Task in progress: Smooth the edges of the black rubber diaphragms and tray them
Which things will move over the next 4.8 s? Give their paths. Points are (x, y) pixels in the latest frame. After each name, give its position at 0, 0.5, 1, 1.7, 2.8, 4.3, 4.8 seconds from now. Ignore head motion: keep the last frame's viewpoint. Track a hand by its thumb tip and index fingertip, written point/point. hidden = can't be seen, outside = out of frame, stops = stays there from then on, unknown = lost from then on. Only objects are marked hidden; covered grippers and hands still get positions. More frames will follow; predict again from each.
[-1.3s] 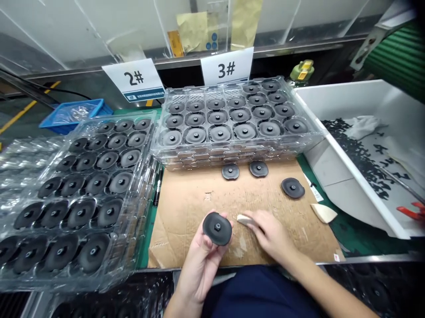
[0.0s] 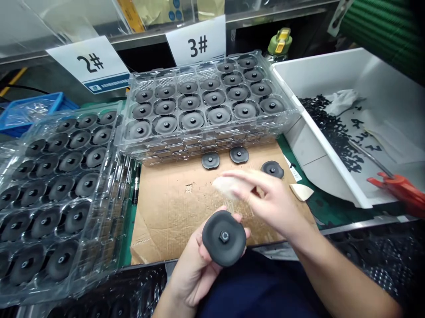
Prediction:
black rubber diaphragm: (224, 238) (213, 223) (197, 236) (209, 239) (216, 233) (206, 241) (204, 246)
cream wedge-shaped sponge: (227, 186) (236, 206) (183, 217) (231, 218) (215, 215) (198, 216) (236, 200)
left hand: (216, 248)/(229, 216) (196, 225)/(213, 204) (204, 234)/(206, 212) (200, 247)/(209, 214) (213, 238)/(211, 210) (206, 251)/(203, 215) (196, 254)/(206, 218)
right hand: (235, 192)/(222, 179) (243, 208)/(232, 198) (207, 230)/(188, 213) (241, 216)/(229, 206) (234, 212)/(209, 214) (221, 213)/(198, 213) (242, 211)/(231, 193)

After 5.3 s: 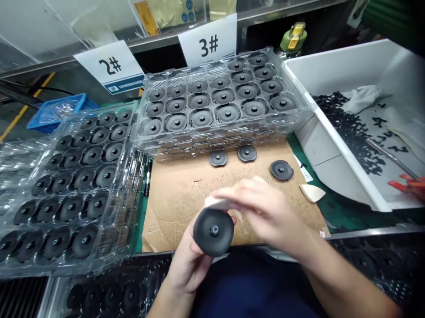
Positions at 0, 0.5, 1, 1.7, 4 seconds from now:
black rubber diaphragm: (214, 231) (207, 224) (205, 227) (202, 231) (203, 241)
cream wedge-shaped sponge: (219, 202) (238, 199) (188, 226) (230, 216) (188, 240)
left hand: (204, 239)/(213, 208) (193, 236)/(203, 202) unknown
right hand: (237, 208)/(213, 205) (243, 209)/(229, 195) (216, 239)/(193, 219) (241, 216)/(228, 209) (206, 234)/(183, 234)

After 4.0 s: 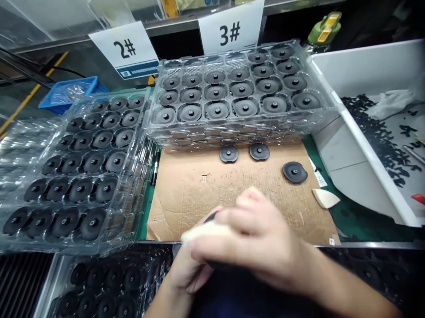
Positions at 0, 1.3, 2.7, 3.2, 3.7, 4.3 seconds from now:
black rubber diaphragm: (216, 237) (171, 309) outside hidden hidden hidden
cream wedge-shaped sponge: (203, 234) (211, 220) (215, 212) stops
left hand: (220, 241)/(222, 213) (199, 307)/outside outside outside unknown
right hand: (227, 230)/(202, 228) (219, 258)/(203, 238) unknown

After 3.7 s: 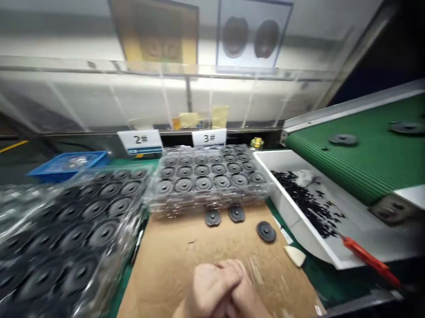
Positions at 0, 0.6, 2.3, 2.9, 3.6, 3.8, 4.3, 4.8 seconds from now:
black rubber diaphragm: (343, 140) (343, 140) hidden (210, 276) (205, 289) (207, 291) (216, 312) outside
cream wedge-shaped sponge: (203, 290) (203, 290) (237, 268) (232, 280) (214, 305) (190, 272) (225, 275) (213, 279)
right hand: (219, 287)/(213, 271) (287, 154)/(279, 150) (243, 285)/(238, 247) (237, 273)/(228, 260) (208, 273)/(194, 263) (205, 265)/(192, 252) (225, 272)/(211, 265) (226, 271)/(213, 273)

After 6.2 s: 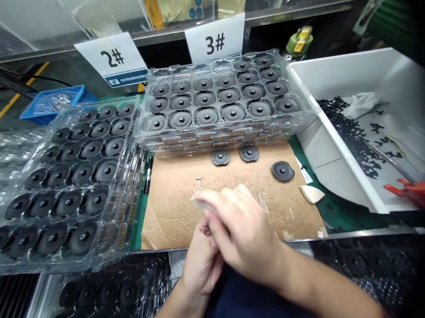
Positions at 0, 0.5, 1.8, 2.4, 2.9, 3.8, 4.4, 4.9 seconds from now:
black rubber diaphragm: (216, 229) (216, 240) (209, 227) (208, 227) (201, 233) (206, 225) (208, 220) (215, 224)
cream wedge-shaped sponge: (203, 203) (208, 216) (209, 210) (214, 219) (212, 246) (208, 237) (239, 211) (205, 207)
left hand: (218, 229)/(214, 205) (206, 245)/(214, 212) (200, 241)/(204, 207) (197, 241)/(199, 203) (193, 243)/(200, 208) unknown
right hand: (219, 228)/(202, 215) (231, 213)/(208, 211) (228, 240)/(208, 217) (242, 231)/(227, 206) (228, 249)/(205, 237) (246, 239)/(214, 233) (245, 207)/(235, 200) (216, 217)/(201, 206)

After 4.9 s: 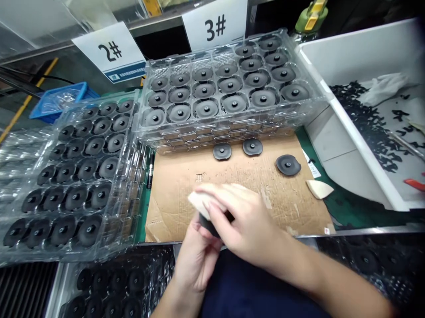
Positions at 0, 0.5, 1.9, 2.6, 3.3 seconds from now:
black rubber diaphragm: (212, 221) (218, 240) (203, 227) (204, 233) (205, 239)
cream wedge-shaped sponge: (201, 203) (190, 230) (215, 198) (175, 217) (179, 232)
left hand: (207, 218)/(205, 196) (203, 236)/(219, 208) (189, 240)/(195, 205) unknown
right hand: (211, 214)/(196, 203) (225, 216)/(198, 215) (232, 200)/(209, 197) (212, 236)/(190, 213) (202, 238)/(179, 242)

